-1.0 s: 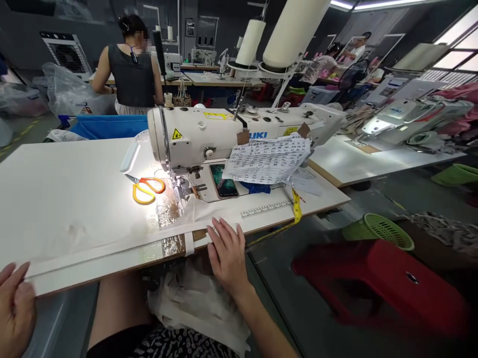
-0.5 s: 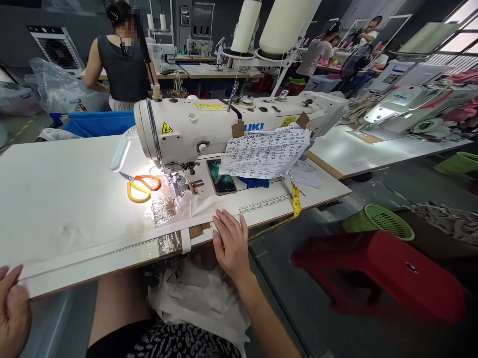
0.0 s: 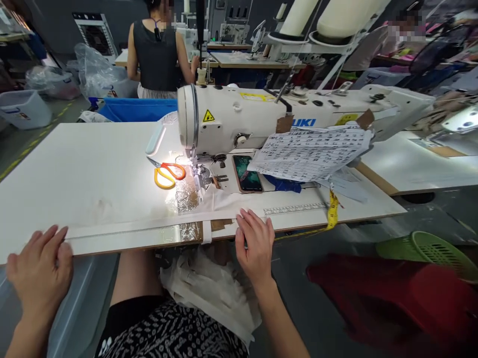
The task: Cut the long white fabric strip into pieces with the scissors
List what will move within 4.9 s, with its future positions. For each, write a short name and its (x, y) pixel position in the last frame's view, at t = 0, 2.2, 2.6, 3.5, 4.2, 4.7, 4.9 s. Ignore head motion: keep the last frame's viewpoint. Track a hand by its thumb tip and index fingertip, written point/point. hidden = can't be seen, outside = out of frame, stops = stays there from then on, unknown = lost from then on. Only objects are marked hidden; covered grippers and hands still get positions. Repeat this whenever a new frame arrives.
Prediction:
left hand: (72, 244)/(67, 223) (67, 244)/(71, 228) (68, 244)/(70, 227) (148, 245)/(152, 222) (150, 245)/(152, 223) (131, 261)/(133, 241) (152, 282)/(161, 264)
right hand: (240, 230)/(234, 217) (241, 225)/(233, 214) (237, 227)/(232, 217) (213, 228)/(208, 216) (238, 235)/(235, 222) (293, 242)/(295, 243) (276, 239)/(277, 240)

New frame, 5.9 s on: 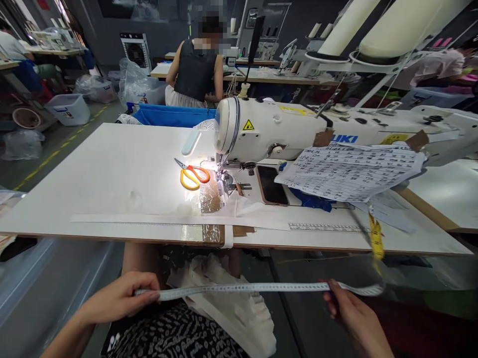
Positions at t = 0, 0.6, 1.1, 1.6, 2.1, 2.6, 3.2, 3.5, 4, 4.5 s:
yellow and white measuring tape: (258, 287) (156, 284) (116, 224) (123, 217) (125, 217) (136, 216) (144, 211) (173, 214) (183, 214) (200, 214)
left hand: (163, 293)/(154, 306) (175, 278)/(175, 283) (118, 225)/(124, 217) (130, 228)/(133, 212) (129, 225)/(134, 212) (128, 225)/(134, 213) (172, 238)/(172, 214) (177, 237)/(179, 216) (177, 237)/(181, 217) (207, 242)/(208, 218)
right hand: (324, 274)/(326, 290) (195, 280)/(187, 276) (155, 219)/(161, 225) (156, 212)/(164, 218) (158, 211)/(164, 213) (171, 214)/(174, 216) (174, 214)/(174, 215) (197, 214)/(198, 216) (208, 216)/(209, 219) (208, 216)/(209, 218)

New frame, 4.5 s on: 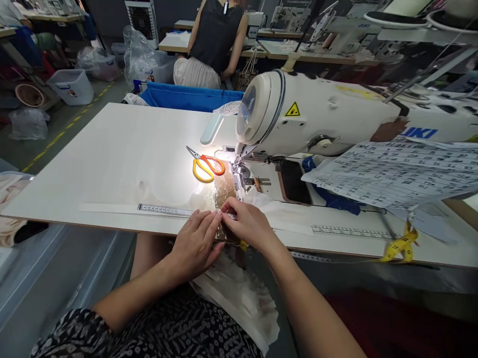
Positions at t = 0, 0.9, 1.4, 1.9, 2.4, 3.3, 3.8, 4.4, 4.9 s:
yellow and white measuring tape: (223, 216) (244, 219) stops
left hand: (223, 241)/(225, 216) (225, 240)/(229, 218) (225, 239)/(229, 218) (225, 240)/(229, 219) (220, 239)/(231, 221) (216, 235)/(230, 221) stops
right hand: (224, 212)/(224, 214) (261, 217)/(259, 219) (260, 218)/(258, 220) (260, 218)/(259, 220) (264, 219)/(260, 219) stops

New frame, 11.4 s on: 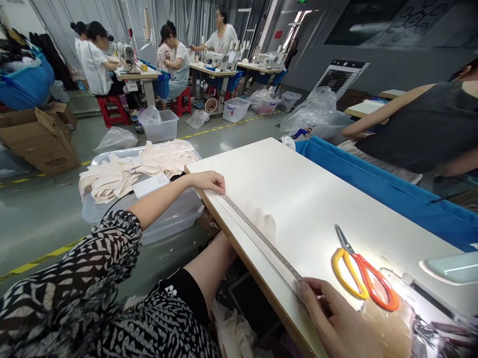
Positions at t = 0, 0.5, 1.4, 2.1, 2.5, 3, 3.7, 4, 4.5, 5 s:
yellow and white measuring tape: (273, 249) (266, 240) (254, 228) (262, 237) (267, 242) (278, 259) (297, 278) (298, 278) (311, 293) (343, 342)
left hand: (224, 195)/(221, 194) (225, 196)/(220, 195) (227, 196)/(221, 196) (251, 224)/(255, 218) (264, 242)/(262, 238) (265, 243)/(260, 241) (266, 243)/(260, 242) (274, 250)/(275, 243) (305, 287)/(299, 285) (307, 288)/(297, 286)
right hand: (301, 282)/(300, 288) (287, 270)/(289, 275) (274, 246)/(271, 252) (272, 247)/(270, 251) (271, 247)/(269, 251) (290, 272)/(286, 269) (318, 298)/(315, 303) (315, 296)/(310, 300) (316, 297)/(311, 301) outside

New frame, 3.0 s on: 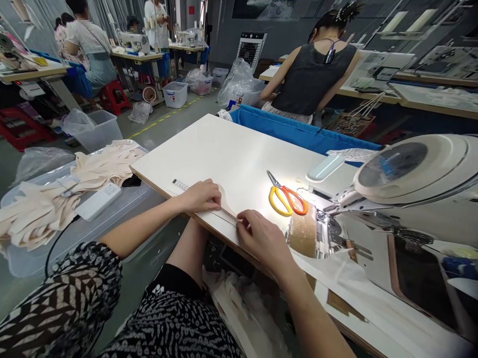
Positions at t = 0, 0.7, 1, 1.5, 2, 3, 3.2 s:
yellow and white measuring tape: (232, 216) (246, 223) (247, 223) (257, 228) (281, 250) (295, 254) (297, 254)
left hand: (219, 208)/(216, 208) (220, 207)/(215, 208) (226, 210)/(226, 204) (253, 227)/(250, 227) (254, 226)/(249, 228) (294, 252)/(289, 247) (294, 252)/(287, 249)
right hand: (241, 221)/(239, 221) (261, 230)/(261, 234) (260, 229)/(259, 234) (261, 230)/(260, 234) (304, 265)/(298, 269) (301, 258)/(300, 264) (300, 258)/(300, 264)

